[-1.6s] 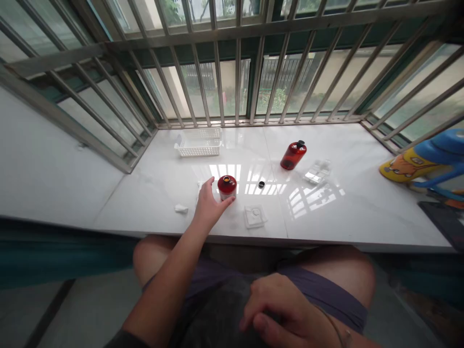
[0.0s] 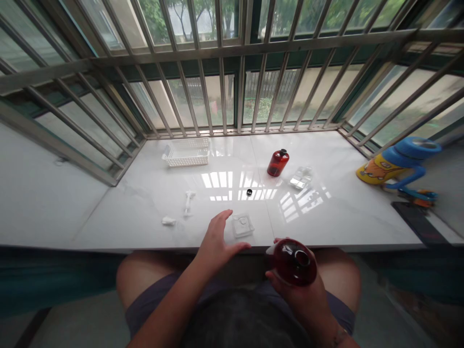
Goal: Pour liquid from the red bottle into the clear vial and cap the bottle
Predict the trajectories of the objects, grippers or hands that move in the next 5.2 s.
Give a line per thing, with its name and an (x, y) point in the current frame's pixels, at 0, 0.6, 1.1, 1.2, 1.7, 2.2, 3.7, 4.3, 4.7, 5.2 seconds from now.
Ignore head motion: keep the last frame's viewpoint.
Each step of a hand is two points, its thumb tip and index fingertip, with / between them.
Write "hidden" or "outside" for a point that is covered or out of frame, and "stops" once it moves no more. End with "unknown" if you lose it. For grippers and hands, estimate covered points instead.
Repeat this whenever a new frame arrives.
red plastic bottle: (293, 262) (289, 252) (269, 247) (268, 246) (265, 243) (266, 238) (265, 235) stops
clear square vial: (242, 226) (232, 236) (226, 257) (226, 259) (226, 255) stops
left hand: (246, 245)/(233, 212) (234, 244)/(230, 220) (233, 270)/(223, 233) (232, 268)/(222, 237) (234, 266)/(224, 236) (234, 264)/(223, 235) (236, 264)/(224, 235) stops
right hand: (268, 271)/(287, 243) (271, 257)/(290, 233) (268, 250)/(272, 226) (268, 248)/(271, 225) (270, 242)/(264, 222) (272, 237)/(266, 218) (274, 234)/(261, 216) (276, 231)/(262, 217) stops

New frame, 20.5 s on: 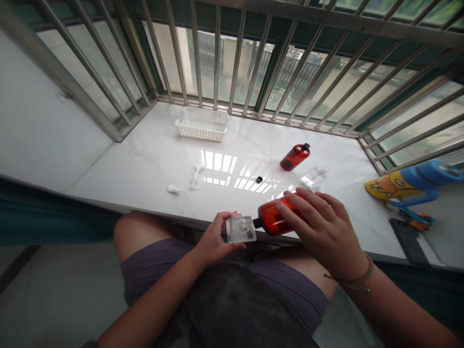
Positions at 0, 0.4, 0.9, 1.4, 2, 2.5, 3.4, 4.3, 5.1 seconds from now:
right hand: (294, 216)/(276, 204) (293, 216)/(276, 205) (293, 216)/(275, 206) (292, 217)/(274, 207) (291, 219)/(273, 208) (289, 218)/(271, 209) (287, 219)/(269, 210) (285, 219)/(265, 211) (271, 226)/(279, 205)

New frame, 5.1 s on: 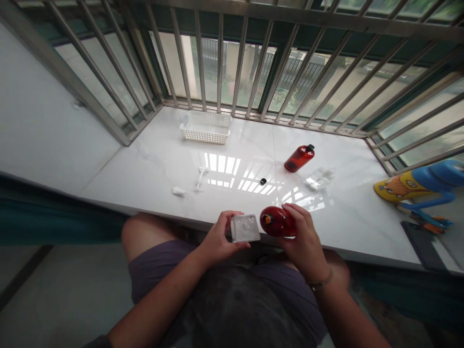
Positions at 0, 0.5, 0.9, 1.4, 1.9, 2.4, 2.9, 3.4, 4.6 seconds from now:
red plastic bottle: (278, 222) (287, 214) (286, 210) (286, 205) stops
clear square vial: (244, 228) (226, 205) (223, 196) (228, 195) stops
white spray pump with dip tube: (200, 179) (200, 179) (200, 179) (200, 179) (200, 179) (201, 175) (213, 182) (231, 184) (231, 186)
left hand: (249, 248)/(238, 217) (225, 218)/(216, 197) (227, 207)/(216, 189) (228, 204)/(219, 183) (202, 183)/(194, 181) (198, 180)/(195, 181) (204, 181)/(208, 181) (222, 184)/(224, 187) (232, 202)/(223, 176)

